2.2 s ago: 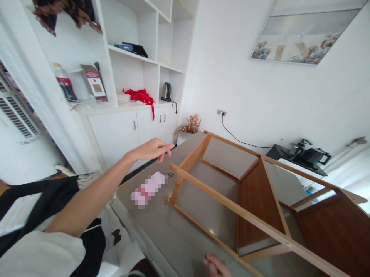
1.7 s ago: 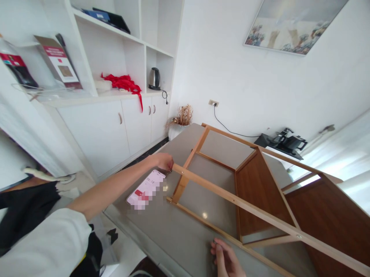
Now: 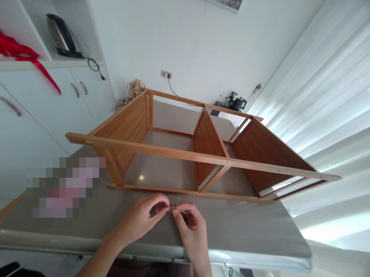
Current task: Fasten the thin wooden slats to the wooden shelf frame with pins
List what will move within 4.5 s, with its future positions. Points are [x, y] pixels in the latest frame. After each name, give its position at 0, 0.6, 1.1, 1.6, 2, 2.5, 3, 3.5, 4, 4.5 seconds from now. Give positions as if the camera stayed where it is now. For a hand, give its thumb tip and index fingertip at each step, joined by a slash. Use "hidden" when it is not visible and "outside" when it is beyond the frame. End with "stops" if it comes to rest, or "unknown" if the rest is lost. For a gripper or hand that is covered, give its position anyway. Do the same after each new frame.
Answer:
small metal hex key: [182, 211] [177, 206] [177, 209] [175, 208] [174, 207] [175, 208] [174, 209] [187, 222] [199, 231] [200, 224]
small dark screw: [172, 205] [171, 208] [171, 208] [171, 208] [170, 207] [171, 208] [171, 208] [184, 222] [194, 232] [193, 225]
left hand: [168, 207]/[169, 207] [168, 210]/[170, 208] [168, 211]/[170, 210] [168, 211]/[169, 209] [167, 209]/[169, 208] [167, 210]/[169, 209] [167, 210]/[170, 209] [183, 223]/[183, 223] [192, 236]/[193, 234] [192, 230]/[194, 228]
right hand: [176, 211]/[177, 207] [176, 213]/[178, 206] [179, 210]/[178, 208] [176, 212]/[175, 210] [175, 214]/[174, 212] [176, 213]/[175, 211] [175, 215]/[173, 213] [191, 224]/[185, 227] [202, 240]/[197, 234] [198, 235]/[197, 227]

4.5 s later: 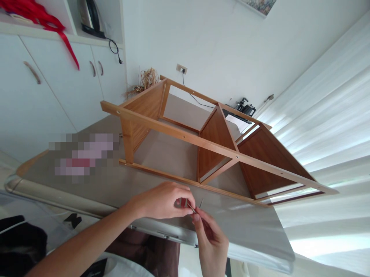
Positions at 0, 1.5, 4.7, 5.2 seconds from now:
small metal hex key: [198, 209] [219, 209] [203, 193] [201, 190]
small dark screw: [193, 209] [210, 197] [198, 187] [197, 186]
left hand: [192, 211]/[193, 211] [212, 201]/[214, 205] [196, 184]/[199, 181] [197, 185]/[198, 185]
right hand: [196, 218]/[195, 212] [210, 206]/[213, 202] [199, 189]/[199, 191] [199, 187]/[198, 192]

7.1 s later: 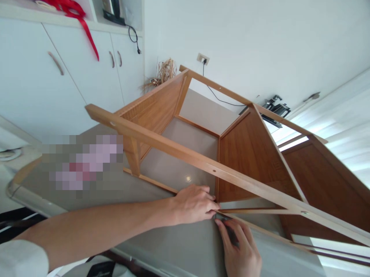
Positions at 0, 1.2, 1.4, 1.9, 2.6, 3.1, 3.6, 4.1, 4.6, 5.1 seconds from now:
small metal hex key: [219, 218] [220, 216] [220, 216] [218, 216] [217, 216] [218, 216] [213, 225] [216, 236] [217, 223] [224, 224]
right hand: [219, 224]/[223, 221] [222, 228]/[217, 221] [222, 228]/[217, 221] [227, 231]/[216, 219] [220, 224]/[218, 221] [221, 226]/[219, 221] [220, 244]/[213, 230] [226, 244]/[219, 234] [222, 235]/[215, 230] [229, 245]/[224, 237]

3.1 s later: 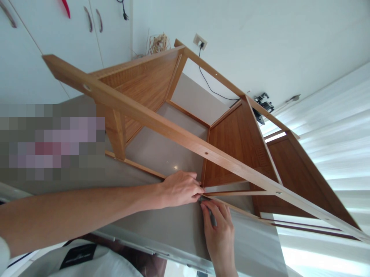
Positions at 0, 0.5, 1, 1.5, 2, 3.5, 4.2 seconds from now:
small metal hex key: [202, 199] [198, 207] [199, 216] [201, 205] [208, 206] [203, 199] [199, 199]
right hand: [205, 207]/[203, 204] [203, 222]/[197, 211] [207, 222]/[202, 214] [204, 215]/[199, 211] [210, 223]/[206, 216] [204, 209]/[200, 203] [203, 211]/[197, 202]

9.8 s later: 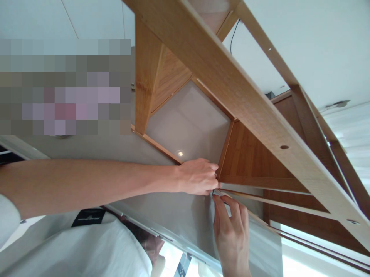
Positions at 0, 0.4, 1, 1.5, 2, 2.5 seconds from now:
right hand: [221, 208]/[214, 197] [221, 208]/[214, 197] [217, 202]/[215, 196] [215, 201]/[215, 196] [216, 205]/[215, 198] [217, 204]/[214, 198]

